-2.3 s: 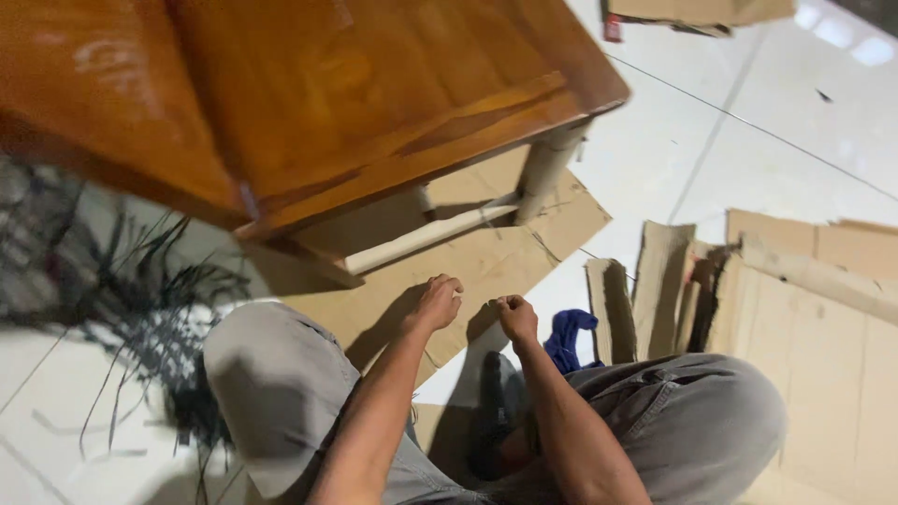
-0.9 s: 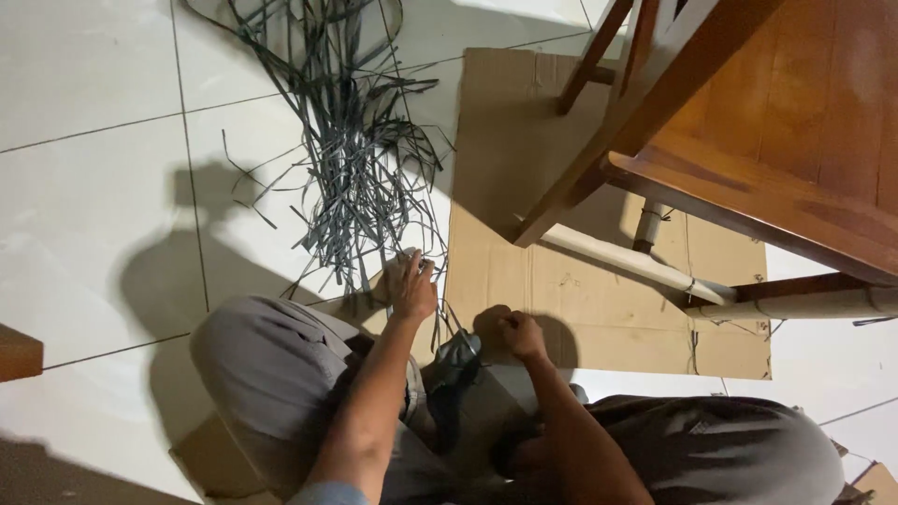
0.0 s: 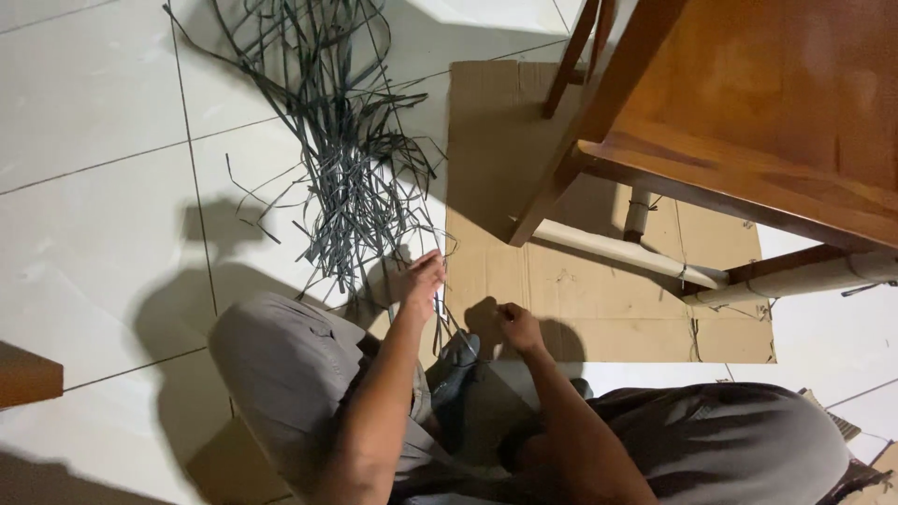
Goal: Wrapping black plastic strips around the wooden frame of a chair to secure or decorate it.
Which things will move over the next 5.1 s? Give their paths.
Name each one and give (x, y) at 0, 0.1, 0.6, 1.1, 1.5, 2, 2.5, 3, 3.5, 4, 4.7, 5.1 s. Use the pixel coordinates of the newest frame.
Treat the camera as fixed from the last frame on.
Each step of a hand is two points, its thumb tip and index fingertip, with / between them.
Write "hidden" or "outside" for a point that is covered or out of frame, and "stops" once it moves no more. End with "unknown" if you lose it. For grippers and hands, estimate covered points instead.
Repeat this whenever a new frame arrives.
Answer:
black plastic strip: (441, 281) (456, 287) (529, 325) (582, 336) (610, 360) (630, 330) (622, 301) (632, 296) (629, 286) (653, 279) (645, 269) (655, 274)
left hand: (443, 258)/(438, 252) (461, 266)/(459, 259) (512, 341)/(511, 333) (550, 330)/(557, 327) (563, 341)/(574, 338) (659, 271)/(678, 267) (638, 272)/(622, 279) (651, 276)/(621, 281) (649, 270)/(617, 278) (653, 268)/(653, 270) (636, 275)/(648, 274) (636, 269)/(643, 266)
right hand: (496, 315)/(496, 310) (500, 304)/(494, 308) (551, 281)/(541, 278) (634, 311)/(631, 309) (656, 334)/(652, 334) (649, 307)/(645, 304) (640, 288)/(647, 289) (637, 292)/(645, 288) (634, 291)/(631, 285) (665, 281)/(657, 286) (655, 262)/(648, 274) (706, 282)/(665, 290)

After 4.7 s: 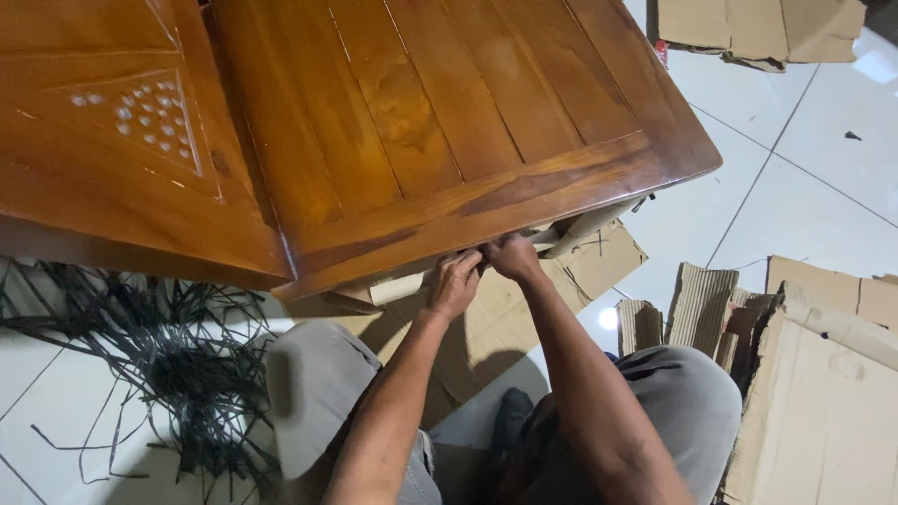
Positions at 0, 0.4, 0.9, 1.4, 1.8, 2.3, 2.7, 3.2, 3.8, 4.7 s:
black plastic strip: (483, 255) (491, 257) (488, 260) (492, 262) (492, 269) (492, 271) (496, 270) (497, 270) (491, 274) (489, 270)
left hand: (475, 270)/(484, 263) (475, 262)/(481, 253) (484, 248)/(486, 251) (489, 250)/(491, 249) (490, 251)/(489, 247) (489, 265)/(494, 262) (492, 266)/(493, 263) (493, 277)/(496, 273) (483, 277)/(492, 270) (485, 271)/(490, 263)
right hand: (487, 242)/(494, 251) (528, 243)/(508, 265) (476, 282)/(479, 258) (493, 272)/(492, 276) (494, 287)/(493, 289) (492, 279)/(499, 283) (501, 281)/(503, 284) (499, 287)/(501, 293) (498, 280)/(501, 279) (492, 281)/(491, 284)

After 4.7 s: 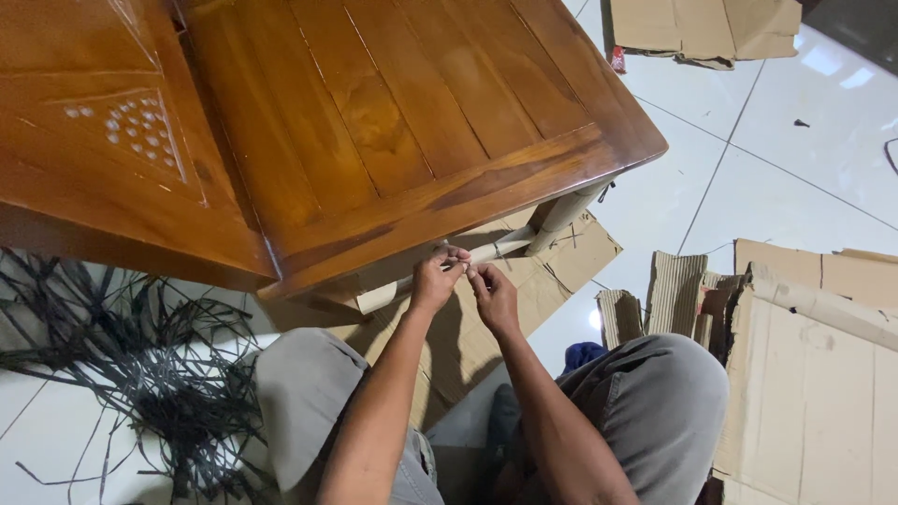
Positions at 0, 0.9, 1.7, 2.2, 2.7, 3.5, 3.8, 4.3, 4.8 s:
right hand: (471, 273)/(470, 277) (479, 268)/(481, 274) (476, 277)/(474, 275) (467, 265)/(467, 263) (470, 262)/(468, 264) (472, 261)/(476, 258) (471, 263)/(471, 259) (468, 266)/(469, 265) (469, 264)/(467, 265)

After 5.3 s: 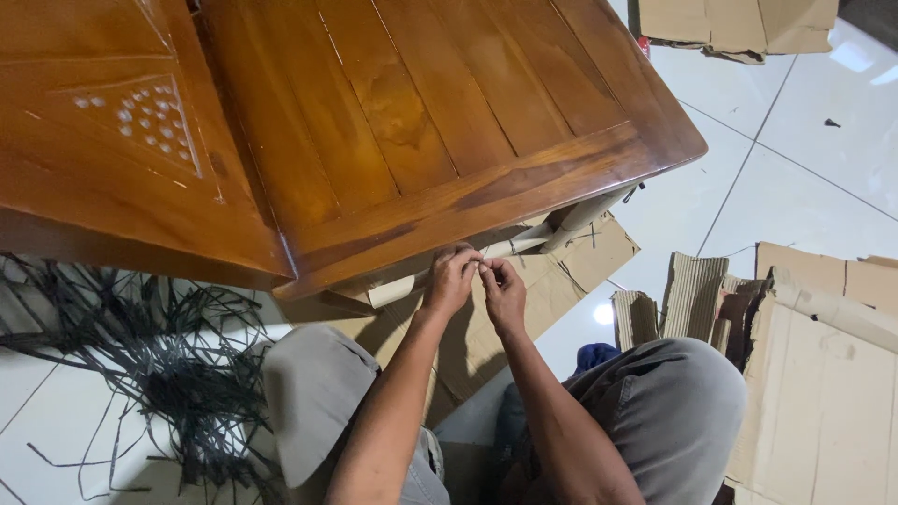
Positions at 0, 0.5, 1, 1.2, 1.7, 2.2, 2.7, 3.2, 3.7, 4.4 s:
left hand: (475, 265)/(482, 259) (476, 264)/(478, 262) (475, 264)/(479, 260) (475, 263)/(479, 260) (473, 265)/(477, 261) (476, 262)/(478, 260) (473, 261)/(473, 258) (470, 257)/(469, 255) (470, 260)/(470, 254) (435, 284)/(441, 273)
right hand: (481, 268)/(481, 268) (485, 266)/(489, 262) (483, 266)/(482, 263) (482, 266)/(482, 265) (481, 266)/(480, 266) (479, 266)/(480, 265) (480, 267)/(481, 269) (481, 273)/(483, 277) (479, 290)/(479, 296) (447, 338)/(451, 336)

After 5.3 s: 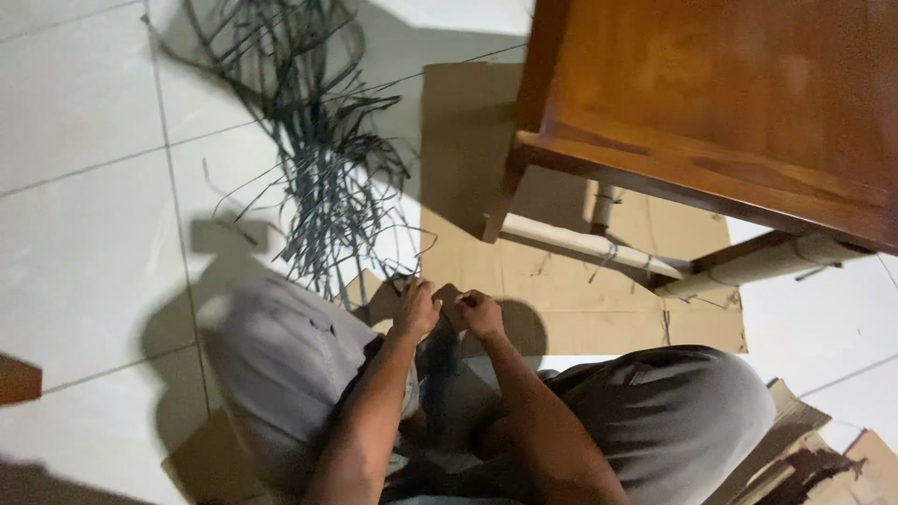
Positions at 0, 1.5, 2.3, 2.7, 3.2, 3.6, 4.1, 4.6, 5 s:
black plastic strip: hidden (495, 271) (565, 295) (577, 288) (574, 269) (565, 269) (570, 268) (576, 259) (582, 248)
left hand: (439, 301)/(432, 292) (480, 300)/(486, 296) (527, 312)/(527, 312) (565, 259)/(581, 248) (577, 248)/(578, 247) (571, 241)/(554, 252) (579, 241)/(557, 247) (580, 243)/(569, 241) (577, 248)/(583, 245)
right hand: (460, 303)/(462, 298) (514, 270)/(505, 273) (580, 290)/(557, 296) (581, 296)/(574, 299) (574, 273)/(569, 279) (575, 262)/(580, 265) (575, 262)/(579, 263) (582, 263)/(575, 269) (594, 247)/(588, 252)

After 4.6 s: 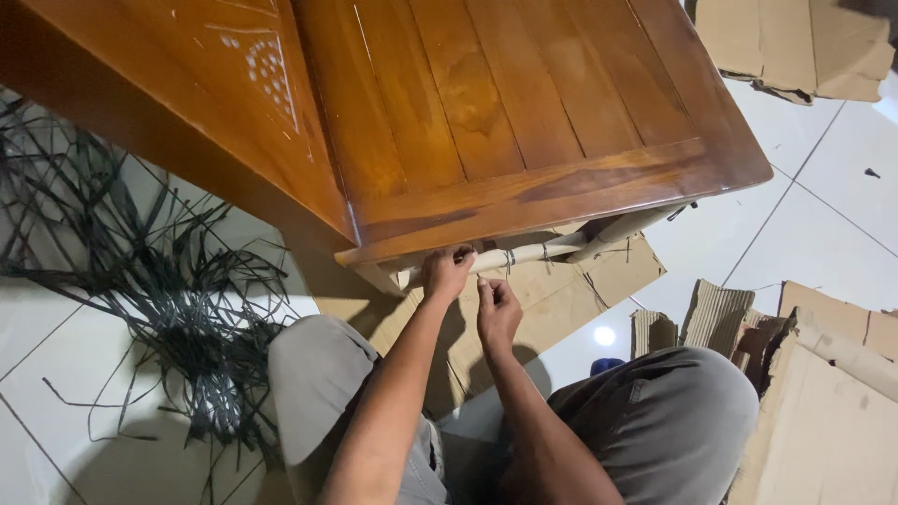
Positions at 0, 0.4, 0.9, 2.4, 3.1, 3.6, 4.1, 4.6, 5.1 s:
left hand: (475, 255)/(466, 255) (472, 264)/(476, 260) (466, 268)/(474, 257) (469, 241)/(467, 249) (477, 267)/(485, 263) (477, 268)/(483, 265) (479, 266)/(482, 262) (479, 261)/(477, 261) (476, 256)/(474, 255)
right hand: (482, 280)/(479, 288) (488, 252)/(486, 259) (485, 241)/(478, 252) (473, 271)/(471, 277) (482, 280)/(486, 282) (489, 273)/(483, 271) (486, 271)/(489, 268) (487, 273)/(490, 274) (484, 266)/(486, 271)

